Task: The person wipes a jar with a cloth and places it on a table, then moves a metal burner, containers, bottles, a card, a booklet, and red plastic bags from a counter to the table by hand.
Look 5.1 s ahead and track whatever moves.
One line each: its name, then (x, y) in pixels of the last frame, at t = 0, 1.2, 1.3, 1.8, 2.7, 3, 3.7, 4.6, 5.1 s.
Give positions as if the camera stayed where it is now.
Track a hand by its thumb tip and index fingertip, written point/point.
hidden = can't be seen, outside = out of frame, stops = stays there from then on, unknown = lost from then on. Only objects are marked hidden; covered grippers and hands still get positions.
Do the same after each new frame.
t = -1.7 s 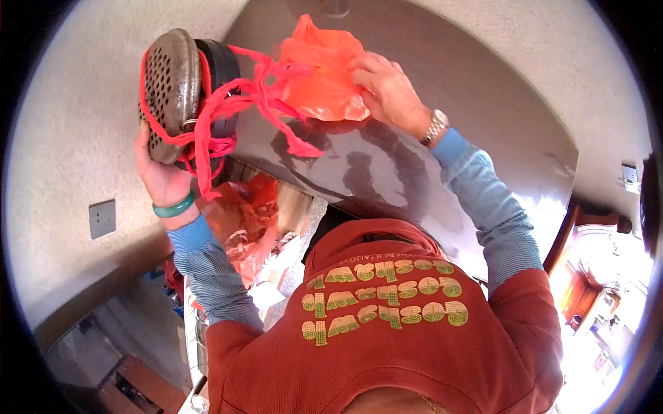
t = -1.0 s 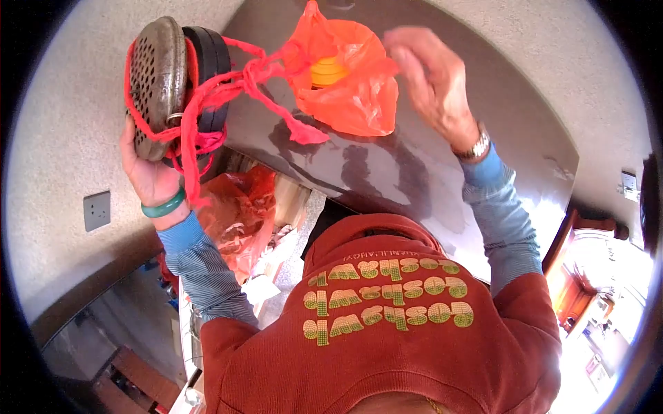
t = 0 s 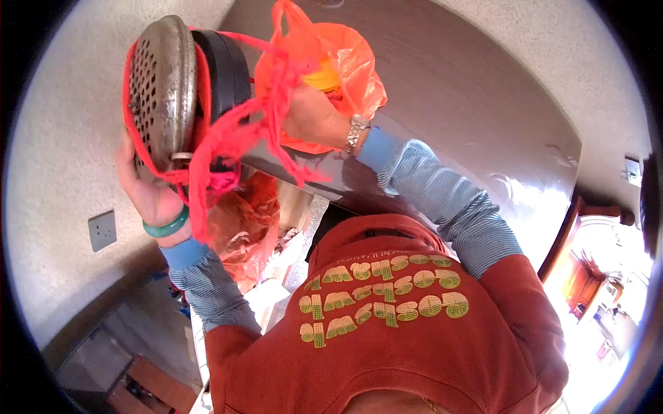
round perforated metal burner with red ribbon: (183, 100) (240, 81) (250, 63) (307, 35) (367, 84) (386, 100) (412, 63) (370, 108) (372, 105)
red plastic bag: (323, 83) (337, 79) (345, 79) (352, 103) (424, 177) (424, 177) (300, 105) (304, 68) (303, 74)
left hand: (122, 139)/(137, 112) (244, 111)/(216, 81) (260, 96)/(235, 64) (262, 46)/(266, 29) (289, 74)/(306, 51) (344, 92)/(346, 59) (309, 124)/(310, 121) (296, 35)/(296, 26) (287, 34)/(287, 34)
right hand: (281, 115)/(283, 108) (322, 94)/(318, 90) (333, 87)/(330, 82) (380, 78)/(370, 72) (490, 121)/(423, 83) (435, 133)/(417, 105) (477, 78)/(457, 59) (401, 111)/(397, 95) (401, 110)/(401, 95)

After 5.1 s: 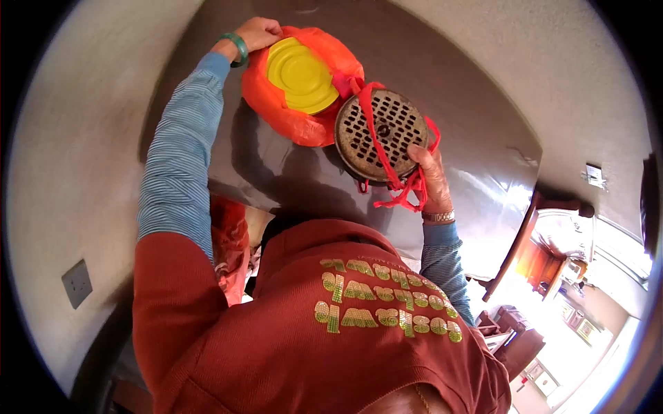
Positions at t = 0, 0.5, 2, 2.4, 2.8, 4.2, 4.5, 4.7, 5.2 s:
round perforated metal burner with red ribbon: (381, 136) (381, 135) (388, 110) (389, 112) (389, 114) (381, 123) (381, 121) (384, 118) (387, 125)
red plastic bag: (300, 91) (288, 101) (289, 107) (287, 101) (294, 104) (291, 110) (297, 105) (297, 109) (300, 104)
left hand: (277, 39)/(276, 38) (239, 88)/(243, 70) (268, 128)/(241, 87) (238, 126)/(231, 107) (245, 98)/(244, 99) (317, 147)/(312, 143) (280, 115)/(272, 115) (275, 119)/(271, 118) (276, 73)/(260, 68)
right hand: (415, 147)/(408, 126) (416, 147)/(407, 125) (434, 128)/(416, 105) (430, 129)/(416, 110) (433, 130)/(418, 109) (424, 134)/(408, 115) (419, 131)/(404, 114) (417, 131)/(406, 116) (424, 135)/(410, 119)

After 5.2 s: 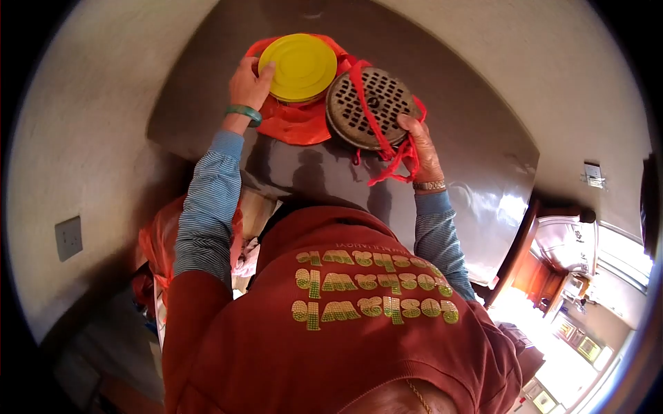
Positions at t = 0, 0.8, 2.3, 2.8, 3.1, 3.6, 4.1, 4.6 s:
round perforated metal burner with red ribbon: (371, 109) (370, 108) (371, 109) (368, 72) (363, 78) (426, 83) (444, 121) (447, 130)
round tin with yellow lid: (297, 69) (305, 69) (192, 104) (193, 103) (192, 102) (191, 66) outside outside
left hand: (271, 64)/(258, 60) (280, 59)/(277, 60) (161, 120)/(174, 112) (169, 118)/(177, 112) (168, 117)/(175, 112) (164, 82)/(176, 79) outside outside
right hand: (407, 117)/(395, 105) (400, 113)/(390, 105) (404, 113)/(396, 105) (417, 81)/(401, 71) (410, 84)/(393, 76) (469, 106)/(452, 94) (487, 142)/(466, 126) (482, 148)/(467, 137)

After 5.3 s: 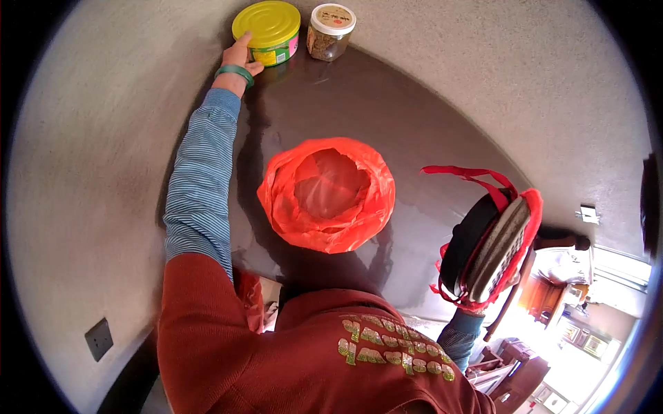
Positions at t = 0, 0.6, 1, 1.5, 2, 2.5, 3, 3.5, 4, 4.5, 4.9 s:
round perforated metal burner with red ribbon: (490, 246) (488, 249) (479, 253) (478, 257) (465, 258) (386, 308) (304, 382) outside outside outside outside
red plastic bag: (327, 194) (327, 194) (344, 208) (333, 211) (301, 252) (221, 370) (204, 366) (198, 364) stops
round tin with yellow lid: (267, 33) hidden hidden hidden (252, 122) stops
left hand: (249, 31)/(246, 43) (281, 199)/(254, 178) (303, 233)/(288, 218) (292, 231)/(291, 218) (269, 293)/(275, 275) (224, 391)/(217, 380) (206, 397)/(203, 391) outside outside outside outside
right hand: (515, 268)/(499, 234) (513, 279)/(498, 243) (506, 282)/(496, 252) (506, 286)/(495, 257) (459, 282)/(496, 266) (403, 322)/(428, 304) (347, 402)/(328, 375) outside/(288, 410) (321, 403)/(298, 389) outside outside

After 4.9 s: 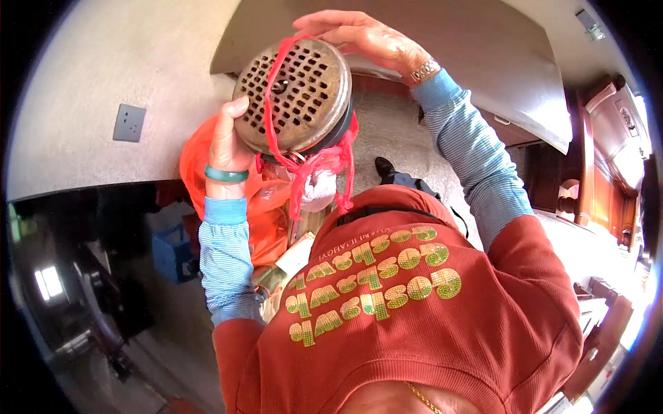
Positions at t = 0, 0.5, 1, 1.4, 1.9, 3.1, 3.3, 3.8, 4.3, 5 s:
round perforated metal burner with red ribbon: (293, 97) (279, 63) (307, 52) (313, 52) (294, 35) (274, 75) (318, 96) (324, 88) (312, 56) (306, 61)
left hand: (241, 99)/(259, 86) (234, 66)/(248, 57) (263, 52)/(277, 45) (267, 52)/(283, 45) (228, 36)/(256, 23) (241, 81)/(255, 73) (277, 94)/(296, 79) (264, 91)/(287, 68) (263, 58)/(281, 48) (270, 69)/(275, 65)
right hand: (328, 34)/(307, 35) (398, 12)/(388, 10) outside outside (352, 12)/(337, 10) outside outside (352, 54)/(334, 67) (380, 85)/(375, 98) (397, 100)/(396, 111)

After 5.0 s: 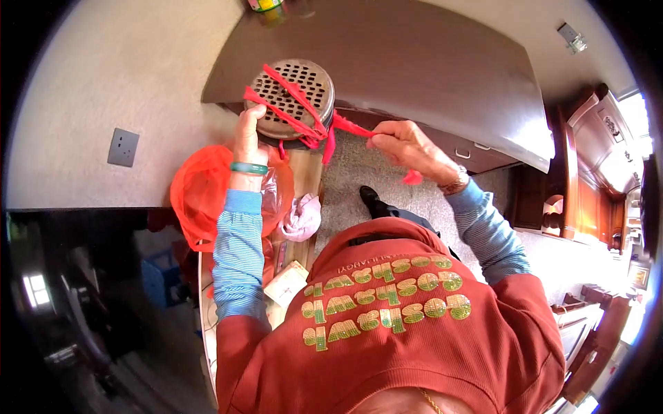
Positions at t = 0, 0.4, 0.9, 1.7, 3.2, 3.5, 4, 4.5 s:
round perforated metal burner with red ribbon: (291, 99) (334, 138) (332, 149) (339, 110) outside stops
left hand: (257, 108)/(262, 103) (299, 126)/(310, 114) (295, 129)/(319, 115) (309, 88)/(315, 73) outside outside outside outside
right hand: (375, 140)/(374, 150) (334, 129)/(333, 123) (309, 109)/(312, 105) (326, 67)/(310, 74) (409, 92)/(401, 97) stops

